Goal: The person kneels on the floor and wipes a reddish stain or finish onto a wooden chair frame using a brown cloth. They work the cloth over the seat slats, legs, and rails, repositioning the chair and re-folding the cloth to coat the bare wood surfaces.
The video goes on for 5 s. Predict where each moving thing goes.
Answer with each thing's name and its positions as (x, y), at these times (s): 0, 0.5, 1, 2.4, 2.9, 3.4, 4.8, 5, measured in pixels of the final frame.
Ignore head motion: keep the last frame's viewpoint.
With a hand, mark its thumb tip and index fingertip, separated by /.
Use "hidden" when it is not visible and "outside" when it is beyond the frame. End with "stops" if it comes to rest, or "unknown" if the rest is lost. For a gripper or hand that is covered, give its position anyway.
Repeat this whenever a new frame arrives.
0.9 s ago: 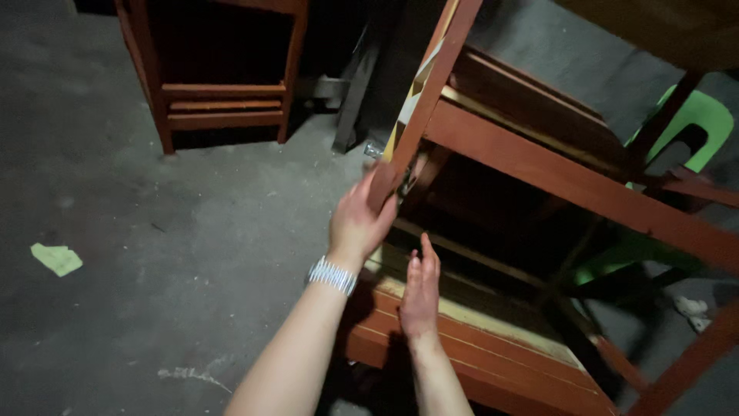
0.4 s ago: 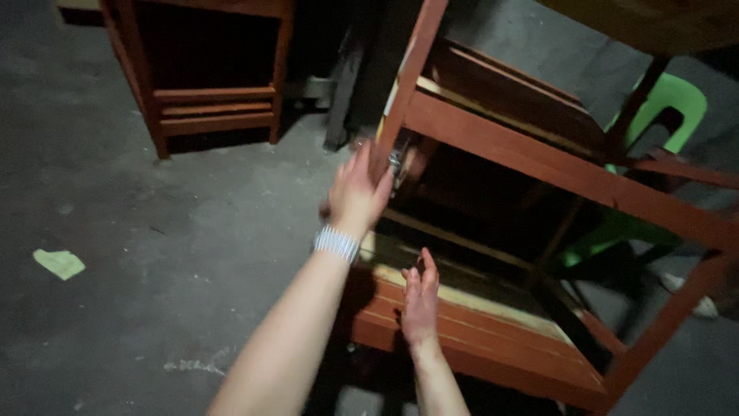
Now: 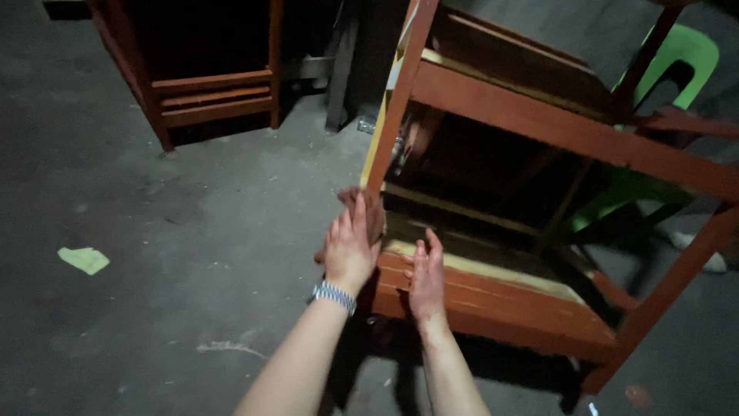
brown cloth: (367, 209) (307, 256) (352, 229) (395, 133) (407, 165) (377, 253) (372, 289) (358, 319)
left hand: (385, 238)/(359, 179) (303, 221)/(304, 199) (360, 194)/(366, 175) (376, 117)/(381, 127) (384, 152)/(395, 168) (379, 217)/(381, 233) (338, 244)/(348, 276) (333, 242)/(342, 276)
right hand: (422, 243)/(430, 225) (456, 161)/(445, 155) (398, 210)/(400, 206) (380, 131)/(389, 123) (393, 164)/(420, 161) (368, 265)/(399, 269) (374, 316)/(407, 299) (364, 333)/(405, 313)

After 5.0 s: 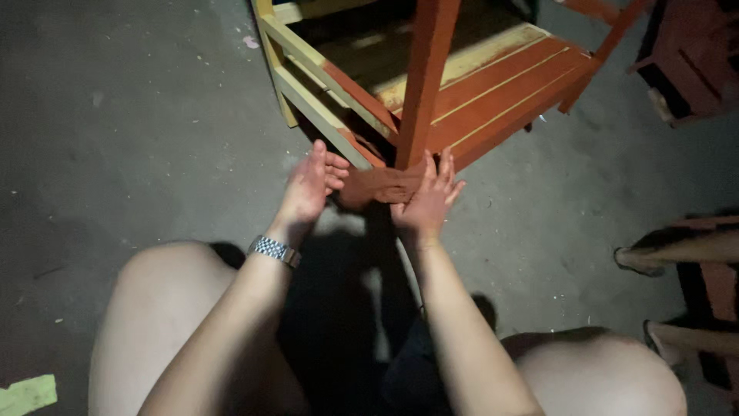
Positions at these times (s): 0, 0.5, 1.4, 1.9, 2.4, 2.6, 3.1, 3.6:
brown cloth: (382, 185) (411, 174) (398, 195) (392, 247) (392, 221) (405, 235) (322, 180) (378, 174)
left hand: (324, 133)/(350, 160) (352, 141)/(367, 163) (355, 175)/(356, 178) (357, 178)/(355, 179) (359, 172)/(356, 172) (381, 193)/(378, 194) (327, 147)/(328, 142) (387, 163)/(365, 141)
right hand: (397, 192)/(431, 149) (439, 164)/(437, 147) (385, 212)/(412, 176) (384, 236)/(419, 214) (377, 213)/(396, 200) (386, 222)/(401, 210) (447, 170)/(458, 148) (438, 136)/(438, 115)

